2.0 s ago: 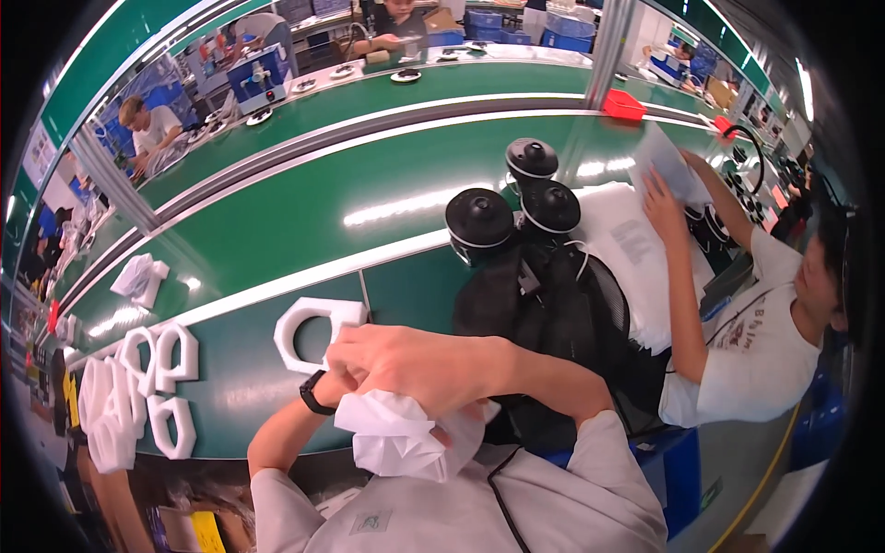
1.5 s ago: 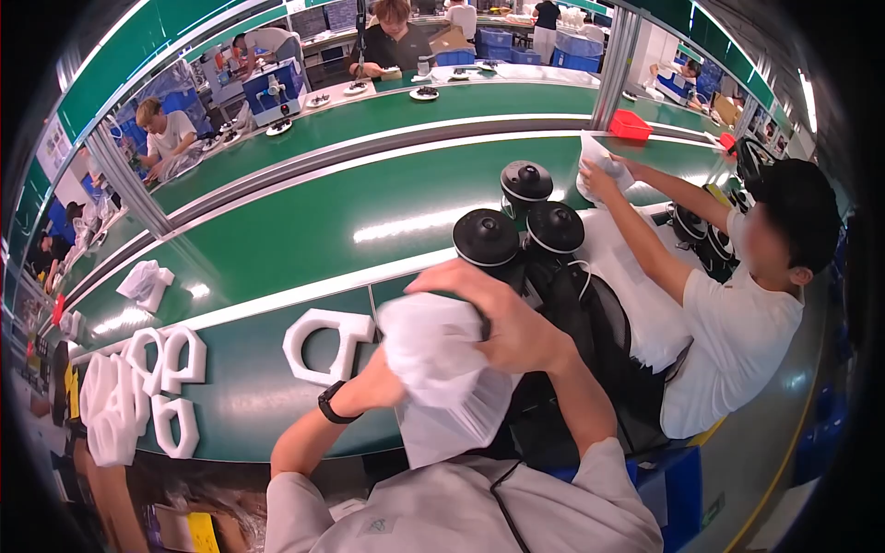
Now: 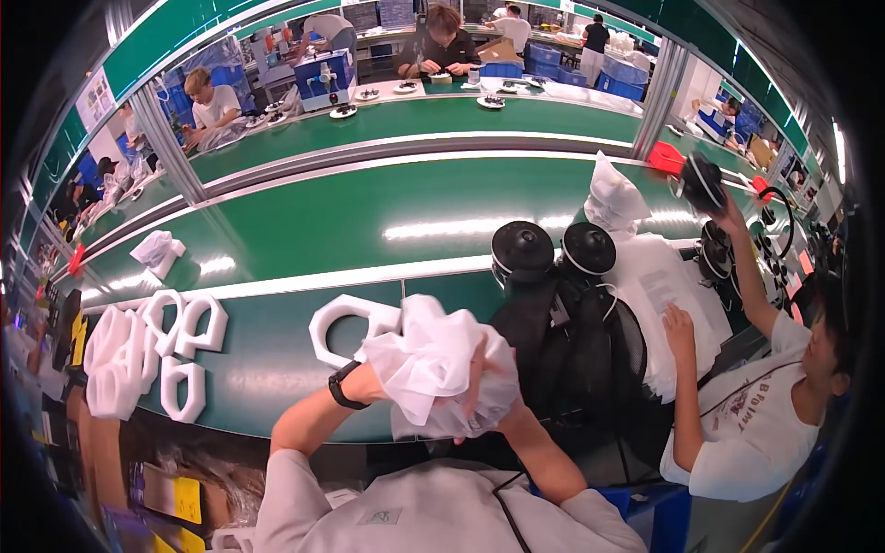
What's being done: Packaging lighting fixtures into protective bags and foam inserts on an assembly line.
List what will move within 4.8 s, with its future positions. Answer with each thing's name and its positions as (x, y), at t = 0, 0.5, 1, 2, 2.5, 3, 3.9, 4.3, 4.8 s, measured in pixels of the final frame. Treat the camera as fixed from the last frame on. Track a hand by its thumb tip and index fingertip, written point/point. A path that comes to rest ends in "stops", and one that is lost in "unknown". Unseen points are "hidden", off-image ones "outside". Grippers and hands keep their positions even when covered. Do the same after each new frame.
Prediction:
light fixture in white bag: (442, 371) (440, 346) (494, 317) (407, 302) (366, 304) (364, 302) (360, 309) (357, 309) (375, 225)
white foam insert: (353, 329) (353, 329) (353, 329) (353, 329) (353, 329) (353, 329) (393, 322) (387, 331) (386, 248)
left hand: (418, 380)/(431, 329) (462, 232)/(457, 274) (511, 344)/(542, 276) (360, 298)/(362, 283) (354, 304)/(362, 299) (351, 323)/(347, 308) (375, 364)/(340, 315) (376, 359)/(345, 314) (391, 263)/(359, 228)
right hand: (518, 344)/(457, 341) (510, 380)/(462, 350) (546, 332)/(484, 313) (412, 347)/(450, 285) (386, 332)/(371, 269) (378, 330)/(369, 273) (365, 342)/(355, 291) (363, 341)/(350, 285) (424, 339)/(419, 287)

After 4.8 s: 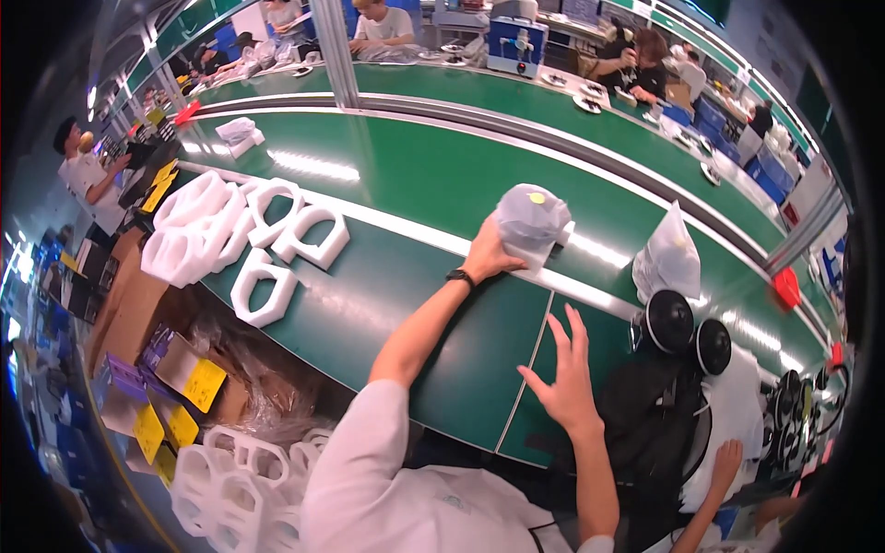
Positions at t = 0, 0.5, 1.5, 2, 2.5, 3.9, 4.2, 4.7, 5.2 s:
light fixture in white bag: (531, 217) (495, 166) stops
white foam insert: (532, 249) (503, 194) stops
white foam insert: (314, 235) (302, 227) (475, 293) stops
light fixture in white bag: (668, 257) (668, 257) (668, 257) (632, 251) (652, 235) (626, 329) (622, 346) (641, 395) (665, 409)
left hand: (525, 261)/(508, 209) (344, 237)/(323, 227) (489, 311)/(474, 269) (624, 224)/(615, 239) (636, 206)/(625, 195) (497, 256)/(501, 248) (583, 331)/(595, 329) (595, 360)/(611, 339) (692, 334)/(682, 348)
right hand: (525, 369)/(552, 315) (544, 391)/(563, 353) (596, 296)/(616, 260) (637, 224)/(651, 246) (679, 233)/(657, 220) (680, 370)/(654, 331) (666, 378)/(643, 345) (623, 417)/(624, 374) (661, 411)/(649, 380)

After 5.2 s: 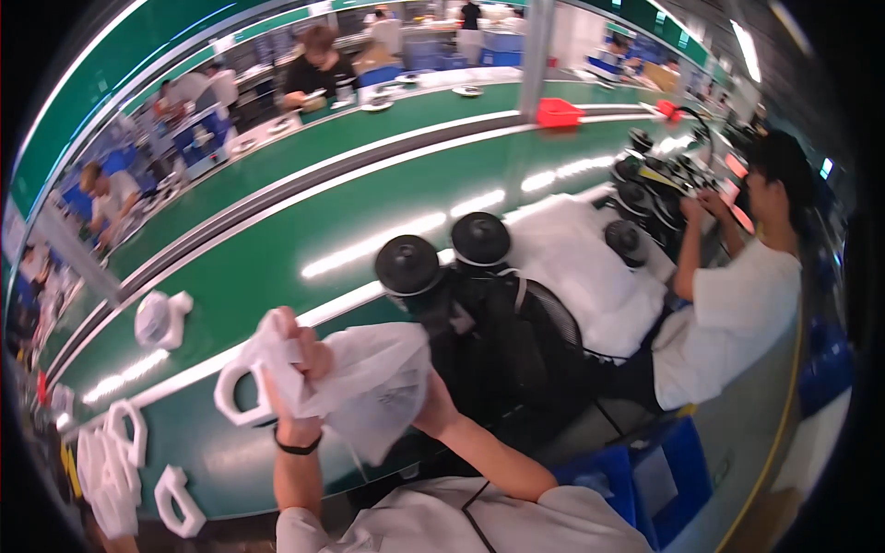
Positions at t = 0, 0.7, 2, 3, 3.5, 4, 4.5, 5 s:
white foam insert: (243, 391) (243, 391) (243, 391) (243, 391) (243, 391) (243, 391) (243, 391) (254, 421)
light fixture in white bag: (359, 380) (381, 385) (294, 368) (297, 451) (264, 482) (185, 401) (206, 393) (214, 407)
left hand: (280, 328)/(293, 339) (362, 407)/(371, 358) (279, 335)/(296, 264) (248, 389)/(301, 401) (219, 497)/(237, 453) (184, 403)/(194, 379) (237, 414)/(222, 407) (265, 430)/(208, 404)
right hand: (417, 360)/(394, 343) (357, 384)/(342, 351) (369, 360)/(322, 403) (375, 406)/(314, 418) (344, 437)/(323, 442) (210, 407)/(170, 335) (237, 399)/(186, 375) (251, 405)/(198, 390)

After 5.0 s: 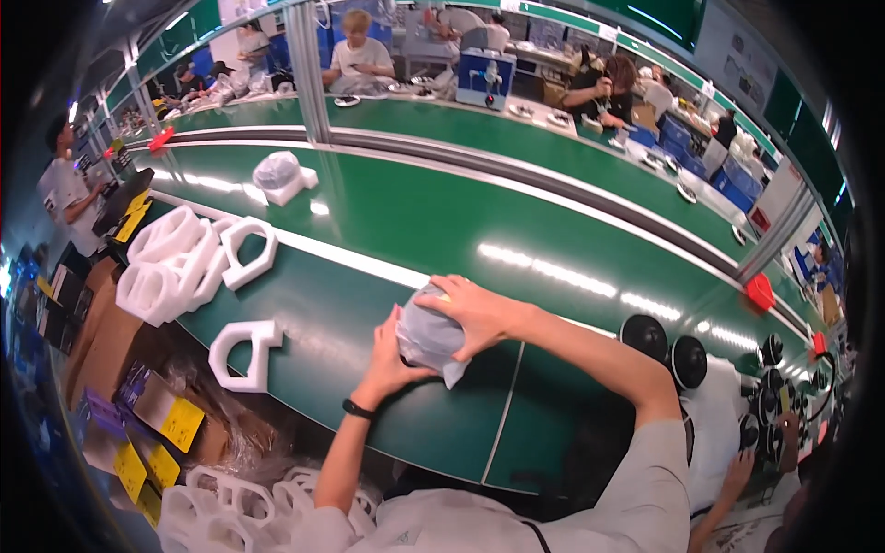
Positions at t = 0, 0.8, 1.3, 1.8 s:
white foam insert: (431, 359) (454, 347) (490, 304) (485, 241)
light fixture in white bag: (433, 329) (438, 320) (480, 271) (485, 212)
left hand: (435, 374)/(395, 309) (443, 363)/(397, 296) (473, 314)/(447, 247) (321, 311)/(288, 289)
right hand: (460, 352)/(419, 298) (426, 344)/(449, 276) (499, 409)/(540, 336) (604, 456)/(625, 423)

